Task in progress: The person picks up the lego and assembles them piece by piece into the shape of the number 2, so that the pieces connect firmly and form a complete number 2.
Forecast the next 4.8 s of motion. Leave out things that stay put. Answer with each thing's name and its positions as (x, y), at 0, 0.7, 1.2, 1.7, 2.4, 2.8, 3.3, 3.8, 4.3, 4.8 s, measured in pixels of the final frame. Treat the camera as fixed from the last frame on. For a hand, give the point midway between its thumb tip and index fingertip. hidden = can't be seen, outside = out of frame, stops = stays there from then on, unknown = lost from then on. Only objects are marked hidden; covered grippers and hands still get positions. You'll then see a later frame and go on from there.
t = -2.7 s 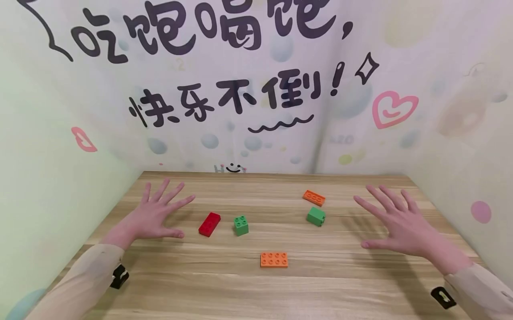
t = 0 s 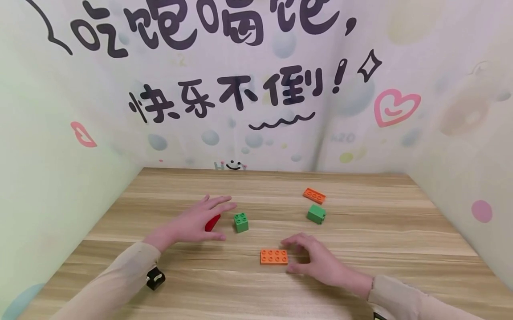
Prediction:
green square lego brick: (241, 222) (241, 222) (241, 222) (241, 222) (241, 221) (241, 222) (241, 221) (241, 223) (244, 224) (250, 229)
left hand: (231, 221) (239, 216) (243, 218) (242, 219) (242, 221) (242, 220) (241, 221) (241, 222) (244, 223) (251, 228)

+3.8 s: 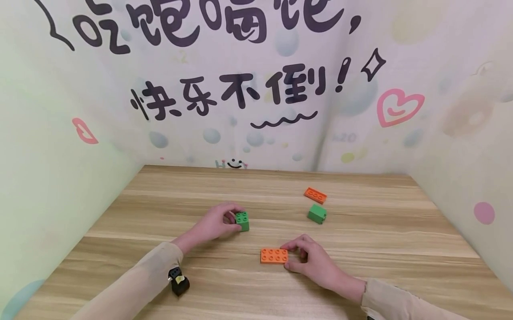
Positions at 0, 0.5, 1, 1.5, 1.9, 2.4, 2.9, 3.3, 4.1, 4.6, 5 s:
green square lego brick: (242, 221) (245, 223) (251, 228) (256, 234) (261, 238) (266, 243) (267, 248) stops
left hand: (242, 220) (245, 222) (251, 227) (257, 233) (261, 236) (267, 243) (268, 247) stops

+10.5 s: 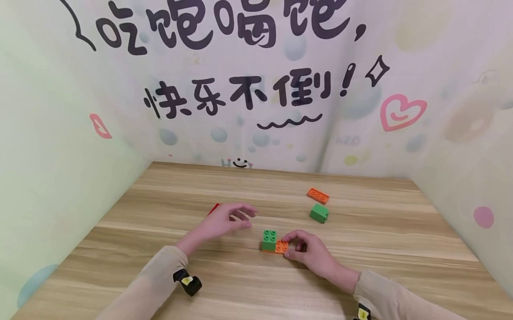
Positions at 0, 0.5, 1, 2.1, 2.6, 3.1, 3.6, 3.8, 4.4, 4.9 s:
red long lego brick: (214, 208) (214, 208) (214, 208) (217, 213) (216, 216) (215, 216) (216, 217) (216, 217) (215, 217) (222, 214)
left hand: (254, 219) (235, 207) (223, 207) (217, 213) (217, 216) (216, 217) (214, 218) (213, 218) (213, 217) (218, 216)

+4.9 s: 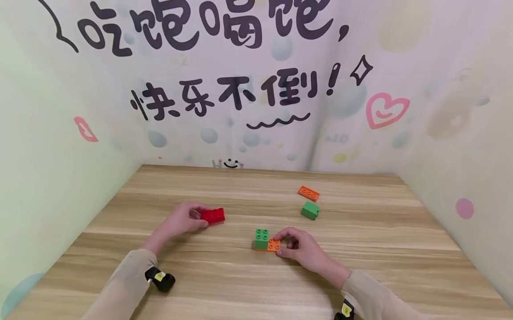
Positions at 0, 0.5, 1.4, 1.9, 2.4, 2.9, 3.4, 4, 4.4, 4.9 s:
red long lego brick: (212, 215) (221, 213) (237, 213) (248, 215) (257, 220) (261, 222) (264, 223) (267, 225) stops
left hand: (209, 217) (217, 215) (232, 215) (242, 217) (252, 221) (256, 223) (258, 224) stops

